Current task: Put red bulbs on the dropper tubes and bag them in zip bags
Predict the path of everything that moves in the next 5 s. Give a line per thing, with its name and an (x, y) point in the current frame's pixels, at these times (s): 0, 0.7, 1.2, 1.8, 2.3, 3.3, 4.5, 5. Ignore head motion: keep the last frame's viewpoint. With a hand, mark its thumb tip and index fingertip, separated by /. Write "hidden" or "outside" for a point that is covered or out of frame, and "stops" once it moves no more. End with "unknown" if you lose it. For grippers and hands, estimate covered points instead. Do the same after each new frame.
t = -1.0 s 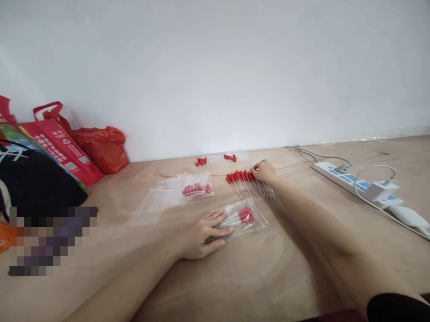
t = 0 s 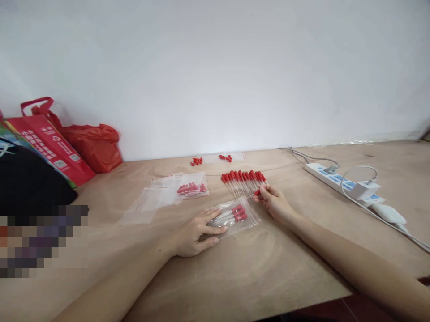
red-bulb dropper: (251, 196) (233, 211) hidden hidden hidden hidden hidden hidden
red-bulb dropper: hidden hidden hidden hidden (263, 183) (260, 190) (235, 209) (231, 212)
right hand: (259, 187)/(261, 191) (240, 207)/(237, 204) (245, 206)/(248, 203) (244, 208)/(244, 211) (256, 182)/(256, 181) (265, 177)/(267, 182) (247, 202)/(256, 210) (242, 209)/(241, 207)

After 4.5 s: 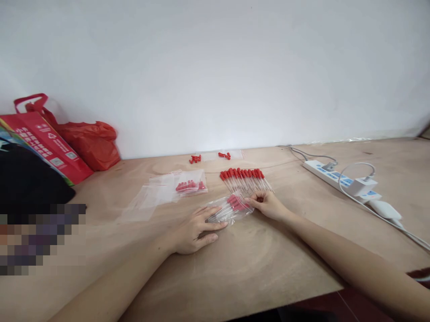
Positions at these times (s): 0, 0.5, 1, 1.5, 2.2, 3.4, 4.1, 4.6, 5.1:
clear zip bag: (229, 209) (229, 209) (228, 210) (225, 213) (211, 170) (205, 182) stops
clear zip bag: (137, 209) (137, 209) (137, 209) (137, 209) (137, 209) hidden (223, 219) stops
red-bulb dropper: hidden hidden hidden hidden hidden hidden (265, 177) (261, 186) (250, 193)
right hand: (245, 199)/(254, 207) (240, 206)/(239, 204) (236, 202)/(231, 202) (231, 201)/(226, 200) (247, 191)/(245, 188) (262, 182)/(259, 182) (258, 173)/(259, 176) (264, 170)/(266, 172) (256, 183)/(259, 183)

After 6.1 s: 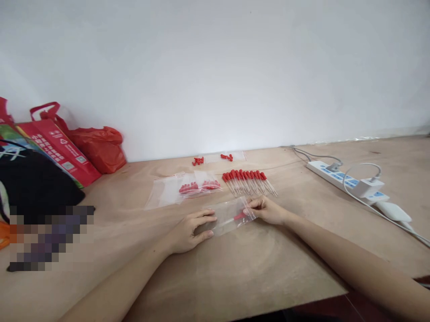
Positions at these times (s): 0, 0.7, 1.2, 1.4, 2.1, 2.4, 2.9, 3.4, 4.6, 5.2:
red-bulb dropper: hidden (268, 179) (263, 178) (267, 177) (236, 213) (233, 216) (231, 215) (231, 215) (231, 216) hidden
red-bulb dropper: hidden hidden hidden hidden hidden hidden (271, 181) (268, 177) (262, 191) (235, 212)
left hand: (212, 233)/(218, 219) (212, 233)/(219, 221) (211, 234)/(219, 221) (211, 234)/(219, 220) (212, 233)/(218, 212) (213, 232)/(218, 212) (213, 233)/(220, 218) (213, 233)/(220, 218) (213, 232)/(218, 210) (213, 232)/(218, 210)
right hand: (244, 214)/(242, 219) (260, 173)/(259, 172) (262, 162)/(263, 166) (272, 163)/(274, 165) (247, 210)/(248, 208) (241, 210)/(245, 214) (264, 176)/(267, 176) (266, 169)/(268, 171) (270, 185)/(274, 182) (243, 206)/(244, 207)

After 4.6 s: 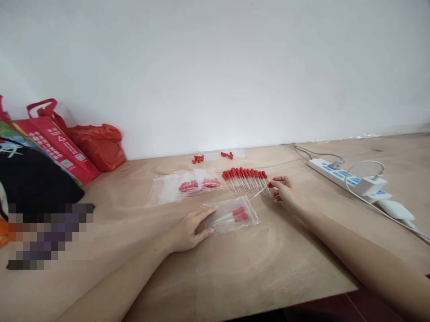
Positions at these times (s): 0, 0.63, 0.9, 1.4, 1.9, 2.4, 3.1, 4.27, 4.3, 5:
red-bulb dropper: (263, 190) (235, 210) (230, 210) (230, 211) (230, 210) hidden hidden hidden hidden hidden
red-bulb dropper: hidden hidden (269, 180) (271, 181) (264, 189) (243, 204) (232, 210) hidden hidden hidden
red-bulb dropper: hidden hidden hidden hidden hidden hidden (264, 182) (269, 182) (269, 182) (263, 191)
left hand: (212, 231)/(218, 208) (212, 231)/(218, 208) (212, 230)/(221, 215) (212, 231)/(221, 219) (213, 230)/(220, 220) (213, 230)/(222, 216) (213, 229)/(221, 212) (211, 230)/(224, 222) stops
right hand: (271, 183)/(275, 180) (243, 204)/(244, 205) (253, 195)/(250, 197) (268, 180)/(271, 173) (262, 184)/(271, 178) (249, 195)/(255, 195) (243, 206)/(246, 205) (263, 183)/(265, 178) (263, 182)/(265, 177) (261, 189)/(268, 182)

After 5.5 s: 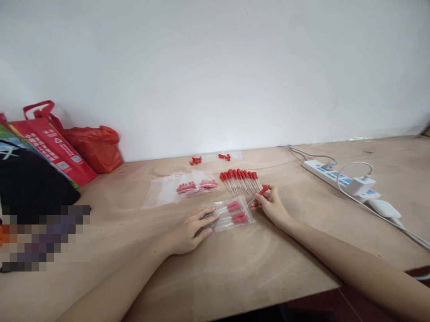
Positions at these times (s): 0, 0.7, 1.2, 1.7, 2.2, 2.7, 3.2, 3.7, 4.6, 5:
clear zip bag: (230, 214) (229, 214) (229, 214) (228, 216) (233, 188) (210, 182) stops
clear zip bag: (157, 193) (157, 193) (157, 193) (157, 193) (156, 194) (151, 199) (180, 234) (238, 220) stops
red-bulb dropper: (257, 197) (233, 211) (229, 212) hidden hidden hidden hidden hidden hidden hidden
red-bulb dropper: hidden hidden hidden hidden hidden (258, 181) (257, 181) (259, 181) (262, 196) (245, 210)
left hand: (210, 230)/(220, 216) (210, 230)/(219, 214) (209, 230)/(219, 214) (216, 215)/(218, 206) (177, 193)/(175, 188) (158, 203)/(154, 198) (163, 249)/(178, 234) (221, 235)/(231, 225) (219, 239)/(227, 221) (218, 238)/(227, 216)
right hand: (254, 194)/(263, 188) (241, 206)/(244, 209) (242, 202)/(245, 212) (240, 211)/(246, 204) (247, 182)/(253, 184) (215, 179)/(215, 182) (249, 180)/(248, 179) (255, 182)/(255, 185) (262, 191)/(267, 183) (251, 211)/(252, 208)

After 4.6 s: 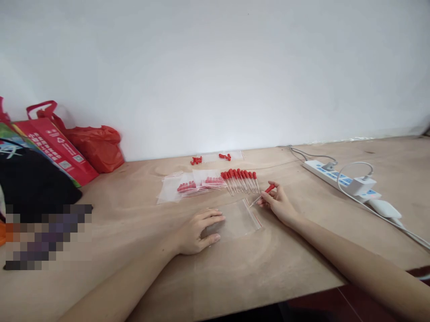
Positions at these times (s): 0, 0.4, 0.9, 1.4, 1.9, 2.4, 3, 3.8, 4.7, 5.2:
red-bulb dropper: (262, 196) (245, 210) (243, 215) (240, 225) (242, 222) (239, 225) (240, 225) (240, 225) stops
red-bulb dropper: (256, 181) (256, 181) (256, 181) (256, 181) (256, 181) (256, 181) (257, 181) (267, 188) (240, 215) (235, 219)
right hand: (262, 191)/(267, 183) (251, 210)/(252, 207) (253, 206)/(252, 216) (253, 210)/(260, 213) (251, 207)/(257, 209) (253, 225)/(249, 216) (254, 175)/(256, 178) (265, 176)/(268, 175) (248, 212)/(247, 215) (256, 181)/(256, 183)

